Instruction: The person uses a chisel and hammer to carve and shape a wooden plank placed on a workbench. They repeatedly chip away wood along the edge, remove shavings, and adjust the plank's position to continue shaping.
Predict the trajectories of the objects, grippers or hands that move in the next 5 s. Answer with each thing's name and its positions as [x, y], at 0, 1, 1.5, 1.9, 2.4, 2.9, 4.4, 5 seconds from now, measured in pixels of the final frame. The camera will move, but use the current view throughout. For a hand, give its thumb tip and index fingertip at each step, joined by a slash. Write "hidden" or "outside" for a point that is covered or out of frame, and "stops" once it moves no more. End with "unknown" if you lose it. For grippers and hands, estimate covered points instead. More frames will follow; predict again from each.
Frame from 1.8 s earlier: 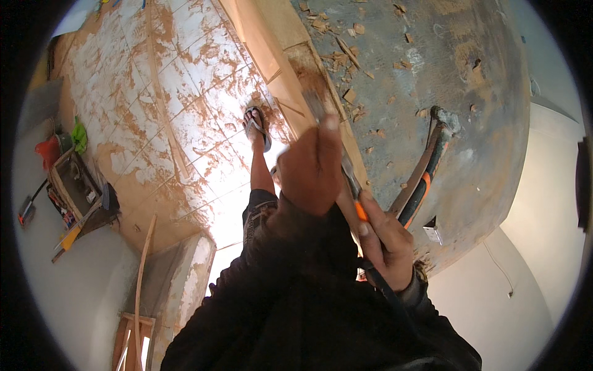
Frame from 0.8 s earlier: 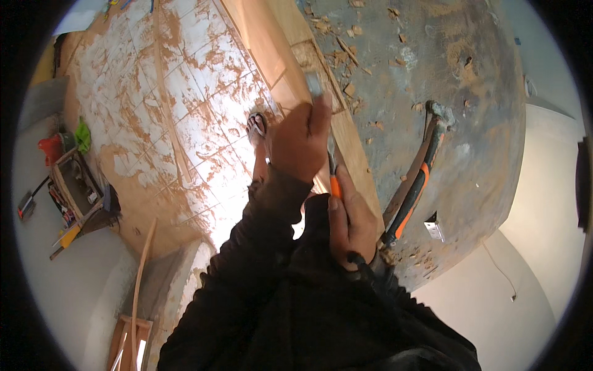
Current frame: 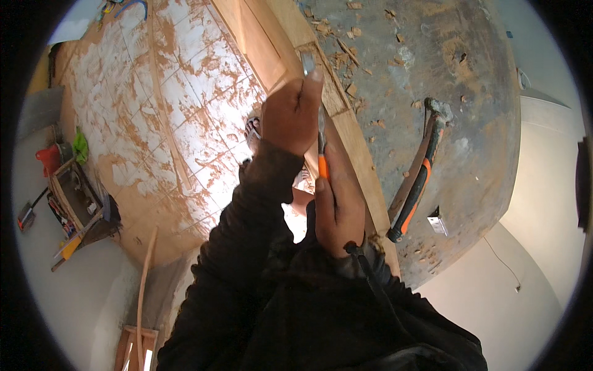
orange-handled wood chisel: [322, 135] [329, 165] [328, 162] [326, 165] [322, 153] [326, 158] [329, 159] [319, 137]
left hand: [318, 81]/[311, 114] [327, 106]/[326, 130] [323, 105]/[321, 128] [325, 101]/[319, 121] [322, 95]/[316, 116] [329, 91]/[319, 119] [325, 88]/[315, 115] [322, 81]/[311, 106]
right hand: [324, 192]/[334, 159] [332, 217]/[341, 180] [326, 216]/[337, 182] [323, 210]/[333, 179] [320, 198]/[331, 165] [317, 197]/[330, 167] [325, 194]/[336, 163] [317, 185]/[328, 151]

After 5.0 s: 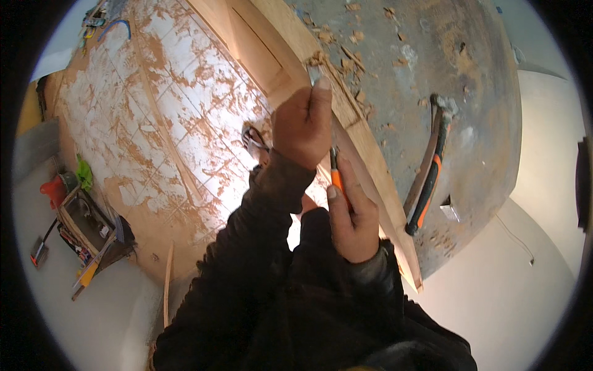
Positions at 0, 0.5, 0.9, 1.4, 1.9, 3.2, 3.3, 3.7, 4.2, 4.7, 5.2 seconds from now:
orange-handled wood chisel: [333, 148] [334, 154] [342, 160] [341, 148] [375, 193] [374, 207] [383, 187] [428, 112] [408, 140] [402, 59] [389, 5]
left hand: [330, 92]/[320, 117] [328, 91]/[323, 119] [327, 95]/[325, 117] [320, 81]/[306, 108] [285, 21]/[280, 17] [277, 83]/[313, 49] [283, 101]/[319, 63] [281, 80]/[299, 64] [271, 29]/[300, 7] [385, 90]/[409, 91] [399, 30]/[405, 11]
right hand: [336, 195]/[342, 160] [335, 196]/[340, 168] [345, 194]/[351, 161] [351, 187]/[348, 162] [373, 238]/[374, 211] [345, 228]/[359, 221] [358, 208]/[374, 203] [407, 143]/[418, 132] [417, 187]/[413, 168] [482, 53]/[467, 90] [419, 172]/[427, 171]

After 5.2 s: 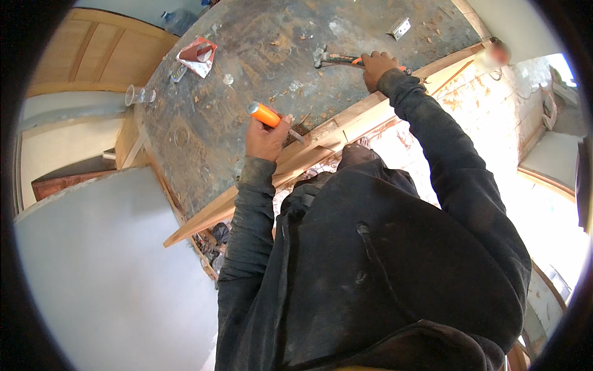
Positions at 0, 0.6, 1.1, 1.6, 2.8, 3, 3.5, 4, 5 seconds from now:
orange-handled wood chisel: [277, 123] [281, 128] [282, 130] [286, 130] [285, 135] [288, 132] [261, 136] [317, 104] [357, 145]
black and orange ball-peen hammer: [358, 62] [342, 68] [329, 74] [327, 84] [332, 114] [333, 125] [359, 97] [379, 111] [413, 142]
left hand: [287, 119]/[277, 115] [294, 124]/[281, 123] [295, 125]/[282, 125] [303, 126]/[289, 125] [298, 129]/[288, 131] [300, 127]/[291, 125] [265, 127]/[259, 127] [324, 111]/[318, 94] [382, 154]/[369, 148]
right hand: [368, 71]/[368, 61] [347, 79]/[356, 82] [342, 94]/[350, 93] [339, 109]/[349, 102] [354, 142]/[360, 127] [355, 148]/[362, 130] [373, 128]/[380, 122] [389, 143]/[397, 145] [408, 170]/[411, 178]

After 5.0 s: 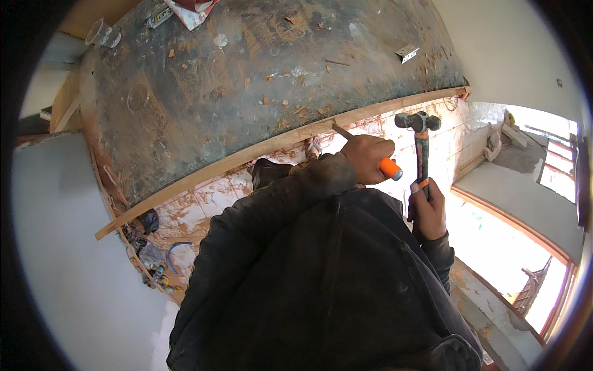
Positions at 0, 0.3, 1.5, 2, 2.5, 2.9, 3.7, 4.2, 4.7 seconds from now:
orange-handled wood chisel: [369, 152] [374, 145] [371, 132] [376, 125] [376, 126] [375, 126] [387, 117] [386, 121] [383, 120]
black and orange ball-peen hammer: [423, 162] [424, 161] [456, 189] [440, 174] [439, 175] [448, 184] [454, 166] [446, 171] [445, 167]
left hand: [392, 166]/[383, 158] [398, 157]/[388, 148] [401, 141]/[390, 132] [403, 132]/[394, 122] [403, 133]/[394, 123] [404, 132]/[392, 124] [416, 123]/[409, 111] [414, 127]/[406, 116] [413, 126]/[405, 114]
right hand: [415, 185]/[413, 191] [417, 186]/[414, 193] [430, 207]/[426, 210] [425, 202]/[421, 208] [425, 202]/[421, 207] [425, 204]/[422, 209] [440, 190]/[433, 199] [434, 195]/[429, 201] [434, 193]/[429, 198]

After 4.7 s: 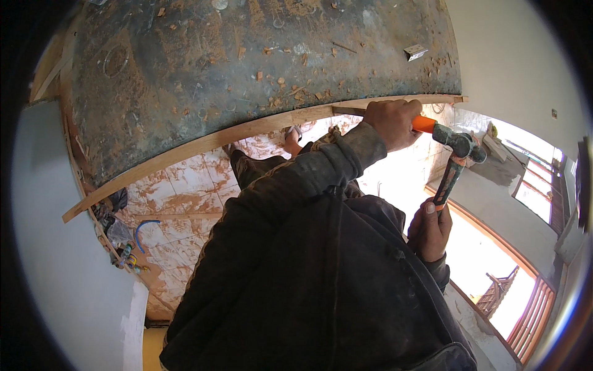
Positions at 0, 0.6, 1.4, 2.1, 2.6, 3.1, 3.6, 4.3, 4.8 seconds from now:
orange-handled wood chisel: [387, 118] [386, 116] [278, 24] [237, 152] [242, 150] [254, 146] [351, 87] [341, 146] [314, 147]
black and orange ball-peen hammer: [448, 179] [460, 188] [416, 165] [370, 64] stops
left hand: [417, 130]/[412, 116] [415, 127]/[409, 116] [302, 36]/[288, 31] [247, 157]/[236, 146] [251, 154]/[242, 142] [259, 153]/[256, 137] [348, 117]/[353, 76] [288, 127]/[280, 107] [286, 128]/[279, 106]
right hand: [432, 202]/[425, 205] [435, 202]/[429, 206] [404, 184]/[402, 188] [322, 109]/[330, 89] [294, 154]/[289, 133] [300, 150]/[294, 132] [355, 105]/[363, 86] [361, 168]/[355, 155] [324, 167]/[323, 150]

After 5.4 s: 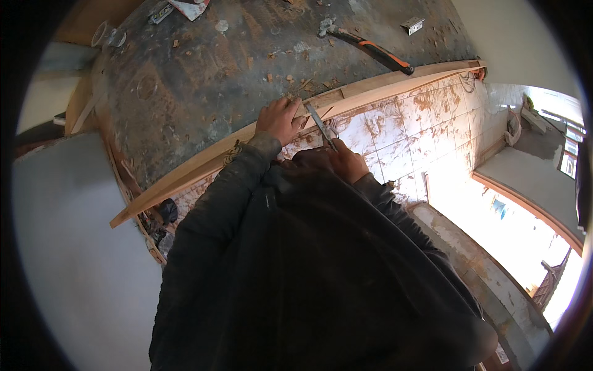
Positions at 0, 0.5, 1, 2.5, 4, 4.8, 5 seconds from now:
orange-handled wood chisel: [330, 141] [331, 144] [342, 139] [345, 135] [349, 136] [351, 132] [352, 132]
right hand: [328, 153]/[331, 145] [328, 155]/[333, 144] [338, 144]/[340, 139] [346, 139]/[343, 139] [347, 141]/[349, 141] [349, 137]/[348, 137] [352, 137]/[349, 140]

